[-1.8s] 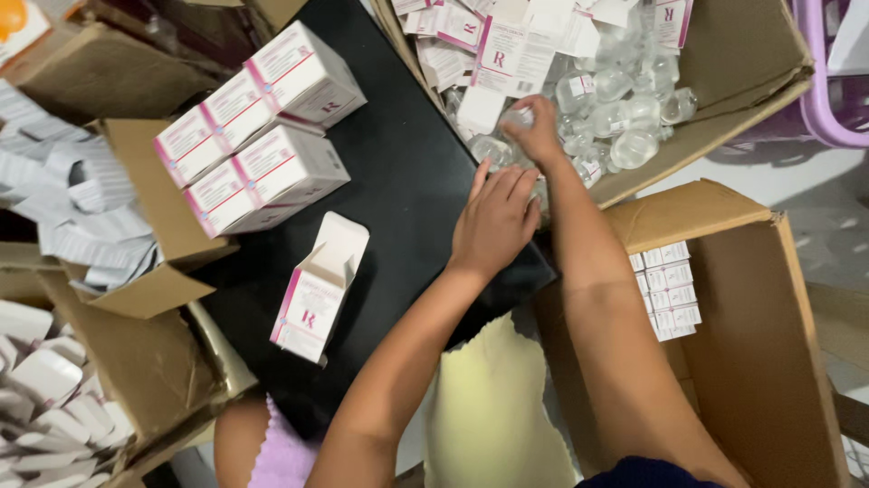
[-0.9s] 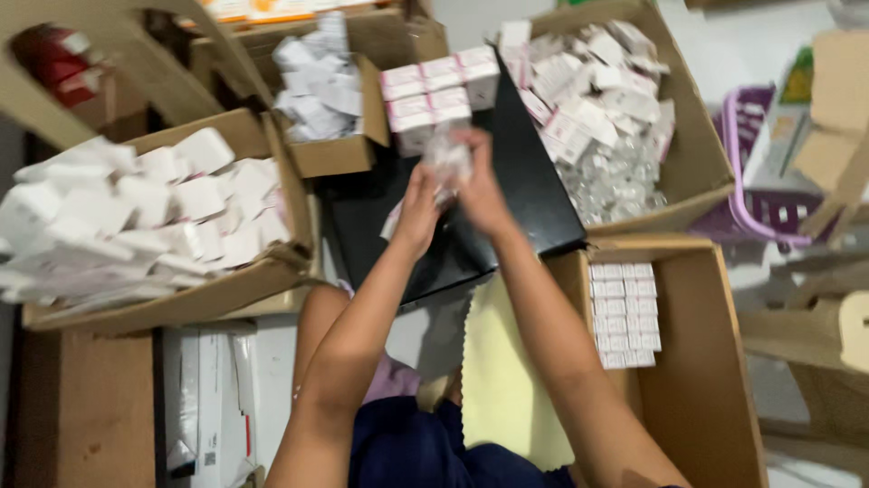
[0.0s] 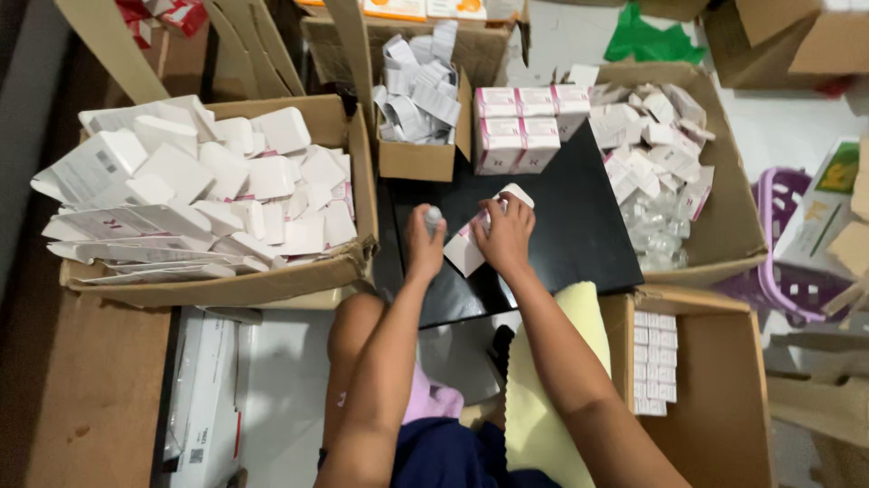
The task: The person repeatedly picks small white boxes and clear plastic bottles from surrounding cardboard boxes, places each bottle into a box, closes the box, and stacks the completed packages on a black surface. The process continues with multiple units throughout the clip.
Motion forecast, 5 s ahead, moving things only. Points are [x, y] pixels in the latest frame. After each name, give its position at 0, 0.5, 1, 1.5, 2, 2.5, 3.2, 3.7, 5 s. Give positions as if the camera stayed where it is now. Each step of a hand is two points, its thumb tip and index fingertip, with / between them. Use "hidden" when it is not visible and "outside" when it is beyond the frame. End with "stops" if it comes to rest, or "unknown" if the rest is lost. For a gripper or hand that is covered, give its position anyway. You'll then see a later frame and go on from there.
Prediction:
clear plastic bottle: [432, 222] [441, 225] [440, 229] [439, 237] [433, 231] [461, 246] [474, 247] [458, 226] [479, 237]
folded paper leaflet: hidden [463, 110] [506, 216] [463, 245] [466, 230] [464, 262] [474, 260] [458, 245] [467, 245]
left hand: [441, 222]/[428, 208] [455, 230]/[423, 193] [455, 248]/[432, 211] [457, 251]/[429, 232] [448, 245]/[419, 223] [475, 265]/[447, 237] [490, 269]/[458, 232] [462, 246]/[441, 211] [456, 243]/[463, 220]
right hand: [474, 225]/[481, 206] [453, 118]/[461, 102] [513, 223]/[515, 224] [472, 251]/[474, 239] [483, 235]/[473, 237] [490, 230]/[465, 238] [502, 230]/[473, 229] [479, 234]/[473, 222] [476, 265]/[482, 217]

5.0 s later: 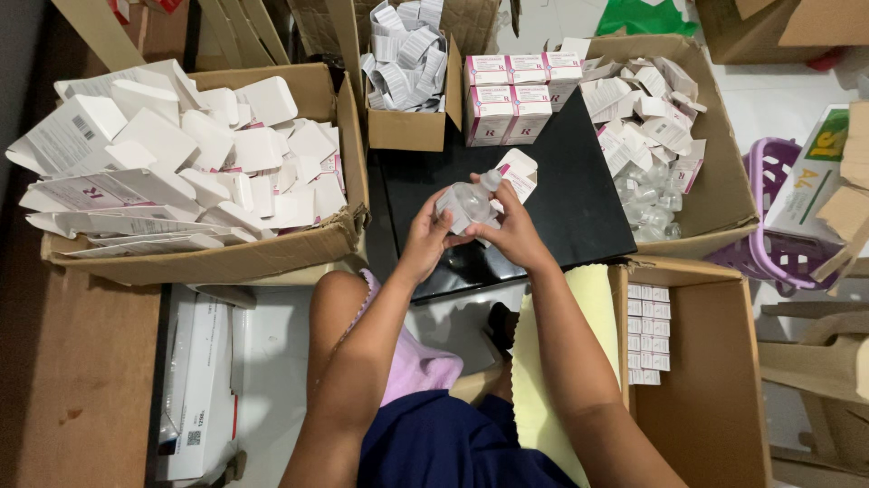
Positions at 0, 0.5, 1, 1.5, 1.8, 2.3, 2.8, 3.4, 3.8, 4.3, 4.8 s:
white and pink carton: [515, 179] [515, 179] [515, 179] [515, 179] [536, 188] [521, 172] [495, 181] [483, 174] [484, 168] [500, 171] [482, 182]
clear plastic bottle: [470, 203] [471, 213] [467, 194] [513, 189] [561, 199] [553, 200] stops
folded paper leaflet: [458, 213] [458, 221] [456, 203] [497, 198] hidden hidden hidden hidden hidden hidden hidden
left hand: [446, 210]/[454, 190] [444, 213]/[465, 201] [455, 211]/[453, 183] [495, 213]/[480, 179] [497, 245]/[461, 195] [474, 217]/[446, 177] [486, 234]/[443, 175] [482, 223]/[456, 176] [479, 220]/[449, 174] [479, 232]/[413, 178] [470, 226]/[429, 178]
right hand: [467, 231]/[472, 183] [488, 209]/[484, 197] [468, 217]/[482, 172] [514, 198]/[522, 178] [545, 202]/[577, 191] [498, 232]/[528, 180] [477, 219]/[493, 173] [486, 212]/[488, 190] [476, 221]/[474, 199] [516, 190]/[501, 183] [520, 207]/[594, 180]

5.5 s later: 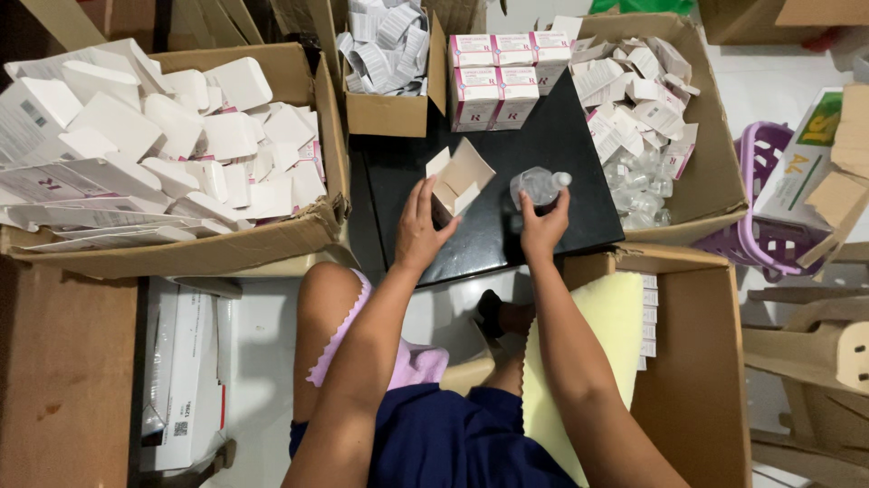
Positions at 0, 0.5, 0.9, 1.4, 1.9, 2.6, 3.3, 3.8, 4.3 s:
white and pink carton: [455, 184] [460, 200] [468, 206] [470, 212] [472, 207] [469, 196] stops
clear plastic bottle: [538, 188] [490, 193] [479, 217] [476, 218] [472, 212] [460, 205] [458, 201] hidden hidden
left hand: [459, 219]/[430, 174] [458, 233]/[459, 187] [449, 228]/[466, 184] [447, 231]/[465, 182] [452, 234]/[463, 181] [450, 238]/[447, 189] [451, 233]/[448, 192] [454, 234]/[438, 181] [453, 234]/[450, 184]
right hand: [521, 191]/[556, 176] [479, 210]/[507, 168] [486, 239]/[483, 196] [478, 241]/[475, 192] [471, 222]/[469, 196] [461, 244]/[462, 227] [461, 239]/[457, 231] [459, 233]/[453, 205] [458, 239]/[459, 207]

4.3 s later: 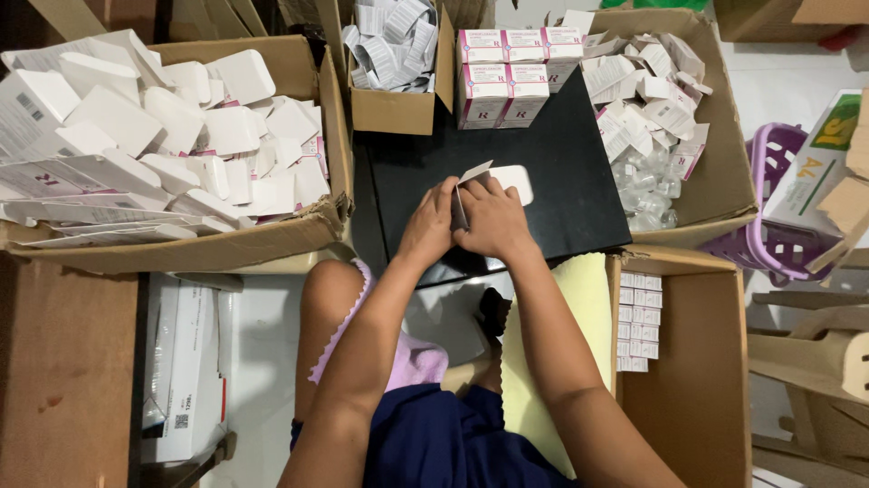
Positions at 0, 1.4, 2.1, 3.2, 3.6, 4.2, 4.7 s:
white and pink carton: [474, 191] [461, 193] [559, 128] [568, 101] stops
folded paper leaflet: hidden hidden hidden [415, 26] [443, 179] [448, 223] [452, 236]
flattened white carton: hidden hidden hidden hidden hidden [310, 181] [311, 134]
left hand: [457, 229]/[455, 178] [462, 213]/[443, 179] [484, 220]/[444, 168] [430, 180]/[401, 151] [431, 179]/[408, 154] [296, 178]/[293, 178] [299, 123]/[296, 114]
right hand: [462, 235]/[463, 202] [459, 213]/[463, 203] [573, 138]/[571, 94] [426, 63]/[420, 56] [464, 200]/[468, 205] [447, 216]/[452, 199] [425, 243]/[448, 175]

